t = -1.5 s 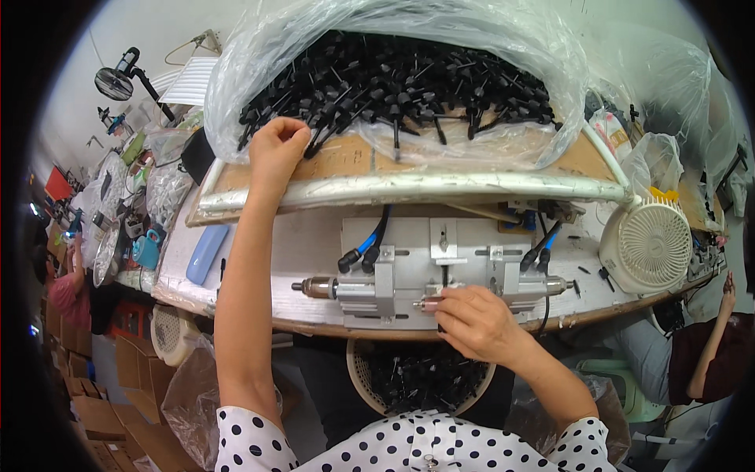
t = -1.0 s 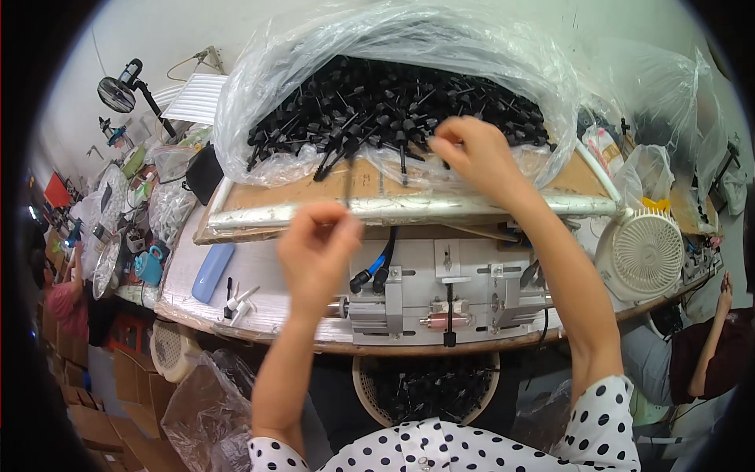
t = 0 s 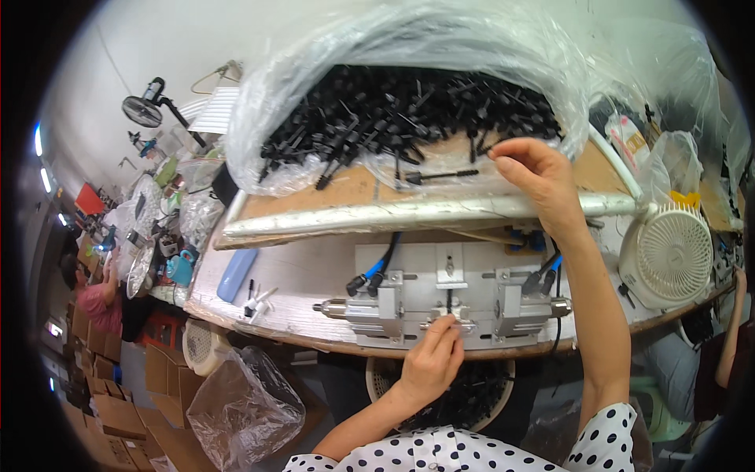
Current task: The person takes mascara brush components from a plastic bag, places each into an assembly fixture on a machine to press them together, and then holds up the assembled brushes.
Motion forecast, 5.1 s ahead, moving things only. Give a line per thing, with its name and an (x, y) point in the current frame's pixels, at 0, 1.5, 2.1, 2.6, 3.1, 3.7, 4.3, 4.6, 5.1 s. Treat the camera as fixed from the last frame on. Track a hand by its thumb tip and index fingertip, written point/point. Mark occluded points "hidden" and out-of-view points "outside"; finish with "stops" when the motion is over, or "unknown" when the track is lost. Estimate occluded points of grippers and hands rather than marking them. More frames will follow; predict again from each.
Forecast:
black mascara brush: (440, 176) (430, 177) (436, 197) (450, 325) (450, 308) hidden hidden hidden hidden
black mascara brush: hidden (427, 296) (451, 304) hidden hidden hidden hidden hidden hidden
black mascara brush: hidden hidden hidden hidden (385, 133) (366, 150) (385, 164) (377, 159) (434, 317)
left hand: (457, 341)/(455, 332) (427, 327)/(422, 320) (462, 340)/(459, 331) (390, 170)/(382, 161) (393, 144)/(380, 141) (370, 152)/(367, 159) (364, 149)/(359, 159) (360, 145)/(360, 152) (438, 355)/(433, 338)
right hand: (498, 162)/(494, 152) (430, 204)/(448, 192) (430, 213)/(445, 199) (459, 366)/(459, 355) (451, 355)/(452, 344) (502, 97)/(514, 78) (467, 139)/(478, 110) (489, 152)/(484, 134) (490, 180)/(485, 166)

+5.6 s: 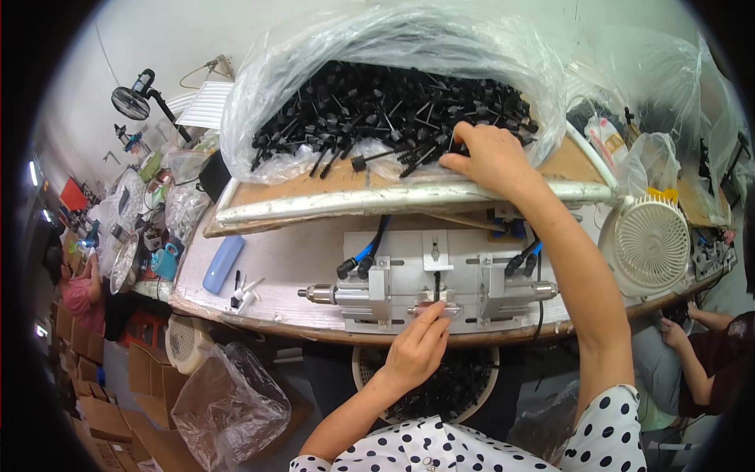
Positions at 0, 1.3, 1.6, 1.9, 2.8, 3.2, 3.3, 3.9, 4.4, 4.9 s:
black mascara brush: (454, 147) (449, 306) (443, 305) (436, 292) hidden hidden hidden hidden hidden hidden
black mascara brush: hidden hidden hidden hidden (486, 182) (437, 294) (437, 292) hidden hidden hidden
black mascara brush: hidden hidden hidden hidden (450, 156) (398, 127) (377, 152) (425, 308) (437, 290) (436, 293)
black mascara brush: hidden hidden hidden hidden hidden hidden hidden hidden (490, 144) (502, 203)
left hand: (444, 334)/(444, 322) (421, 137)/(414, 132) (424, 151)/(413, 147) (413, 144)/(406, 141) (435, 164)/(444, 146) (407, 146)/(408, 137) (396, 157)/(400, 140) (429, 345)/(431, 319) (445, 335)/(443, 312) (445, 337)/(441, 320)
right hand: (448, 159)/(462, 145) (452, 346)/(448, 328) (448, 341)/(443, 329) (442, 332)/(441, 325) (472, 223)/(482, 196) (437, 335)/(439, 324) (437, 334)/(440, 324) (468, 160)/(461, 151) (479, 145)/(485, 114) (486, 248)/(487, 200)

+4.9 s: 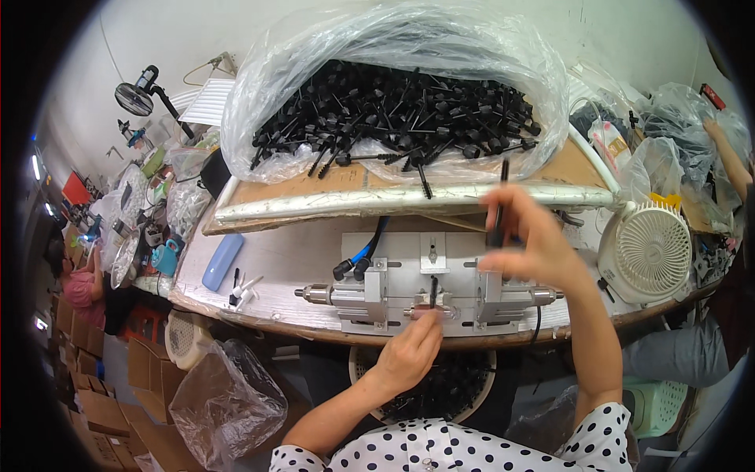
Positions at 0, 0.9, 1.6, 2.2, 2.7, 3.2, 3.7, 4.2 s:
black mascara brush: (500, 206) (433, 296) hidden hidden hidden hidden hidden hidden
black mascara brush: hidden (370, 138) (434, 292) hidden hidden hidden hidden hidden
black mascara brush: hidden hidden (496, 164) (442, 322) (432, 295) hidden hidden hidden
black mascara brush: (366, 158) (366, 158) (366, 158) (366, 158) (369, 151) (426, 305) (434, 290) hidden
black mascara brush: hidden hidden hidden (506, 153) (506, 153) (504, 154) (511, 220) (434, 296)
left hand: (441, 339)/(437, 323) (379, 142)/(388, 140) (445, 338)/(441, 320) (392, 304)/(389, 297) (347, 164)/(350, 150) (420, 338)/(420, 333) (444, 332)/(441, 324) (330, 166)/(325, 162)
right hand: (483, 252)/(485, 203) (429, 343)/(434, 328) (496, 177)/(492, 157) (453, 359)/(449, 340) (435, 334)/(435, 326) (519, 149)/(511, 142) (532, 242)/(525, 229) (437, 339)/(437, 327)

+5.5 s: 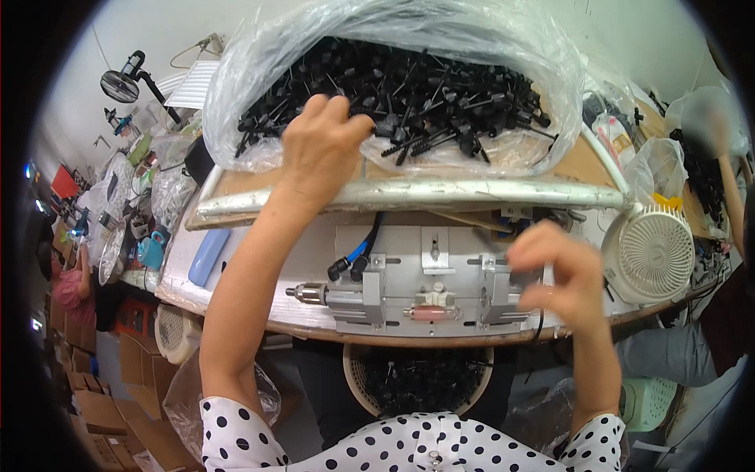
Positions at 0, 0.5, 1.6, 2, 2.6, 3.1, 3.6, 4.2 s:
black mascara brush: (526, 277) (434, 298) hidden hidden hidden hidden hidden hidden
black mascara brush: hidden (348, 224) (436, 288) hidden hidden hidden hidden hidden
black mascara brush: hidden hidden (524, 152) (452, 321) (434, 296) hidden hidden hidden
black mascara brush: hidden (367, 152) (367, 152) (367, 152) (323, 158) (435, 292) (435, 287) hidden
black mascara brush: hidden hidden hidden hidden hidden (462, 143) (456, 138) (442, 311)
left hand: (363, 129)/(365, 124) (343, 231)/(356, 204) (443, 334)/(444, 313) (405, 356)/(405, 339) (336, 168)/(336, 149) (443, 338)/(443, 319) (444, 330)/(442, 312) (463, 146)/(460, 138)
right hand: (507, 300)/(511, 264) (438, 334)/(439, 326) (520, 165)/(510, 152) (454, 359)/(453, 337) (430, 347)/(432, 332) (459, 153)/(464, 140) (457, 148)/(461, 138) (434, 357)/(446, 334)

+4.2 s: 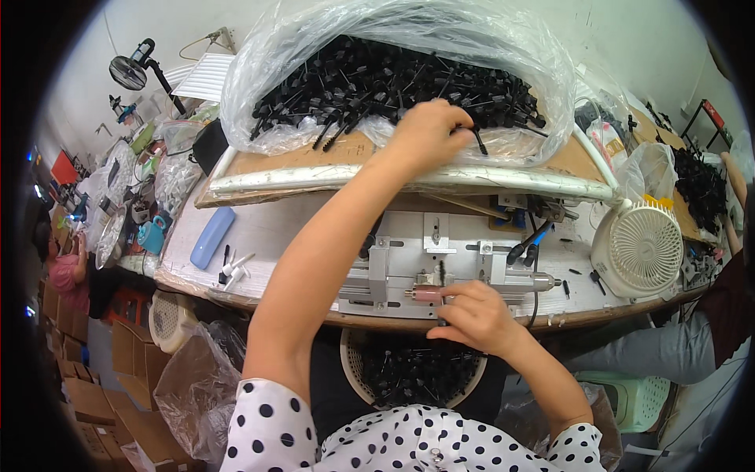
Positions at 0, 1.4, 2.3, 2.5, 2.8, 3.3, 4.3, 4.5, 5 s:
black mascara brush: (474, 133) (435, 275) (434, 277) hidden hidden hidden hidden hidden hidden
black mascara brush: hidden (483, 134) (507, 229) (457, 297) (435, 275) (433, 278) hidden hidden hidden
black mascara brush: hidden hidden hidden hidden (450, 126) (448, 116) (437, 273) (435, 274) hidden
black mascara brush: hidden hidden hidden hidden hidden hidden (430, 113) (513, 136) (443, 291)
left hand: (465, 139)/(462, 132) (430, 315)/(442, 301) (441, 331)/(440, 311) (435, 327)/(429, 307) (456, 133)/(443, 125) (445, 123)/(435, 116) (442, 322)/(441, 296) (444, 321)/(441, 296) (408, 208)/(404, 202)
right hand: (434, 336)/(445, 314) (496, 147)/(486, 131) (498, 268)/(505, 237) (459, 340)/(462, 315) (431, 323)/(430, 309) (427, 332)/(431, 315) (437, 126)/(431, 115) (507, 132)/(501, 110) (450, 333)/(451, 315)

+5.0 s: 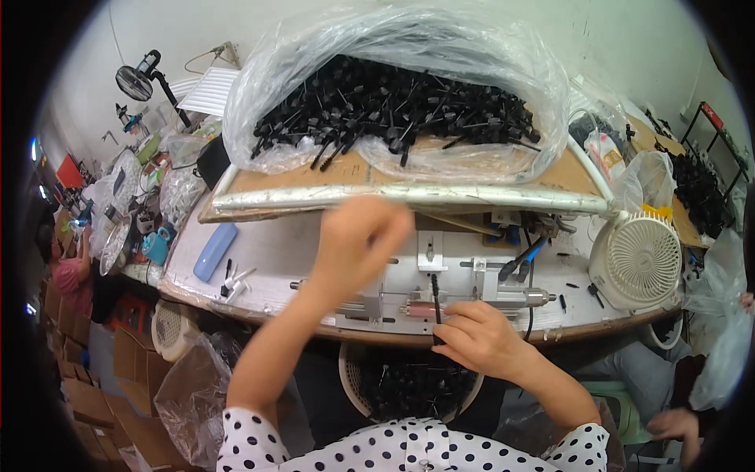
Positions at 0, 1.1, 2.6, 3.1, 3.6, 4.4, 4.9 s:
black mascara brush: hidden (425, 311) (395, 324) hidden hidden hidden hidden
left hand: (400, 227)/(397, 221) (429, 344)/(428, 329) (385, 354)/(383, 338) (364, 373)/(368, 363) (353, 393)/(352, 384) (350, 363)/(345, 352) (349, 388)/(347, 385)
right hand: (444, 348)/(444, 330) (496, 134)/(476, 115) (424, 338)/(433, 325) (483, 187)/(486, 174) (445, 129)/(456, 104) (517, 281)/(516, 267) (467, 389)/(482, 378)

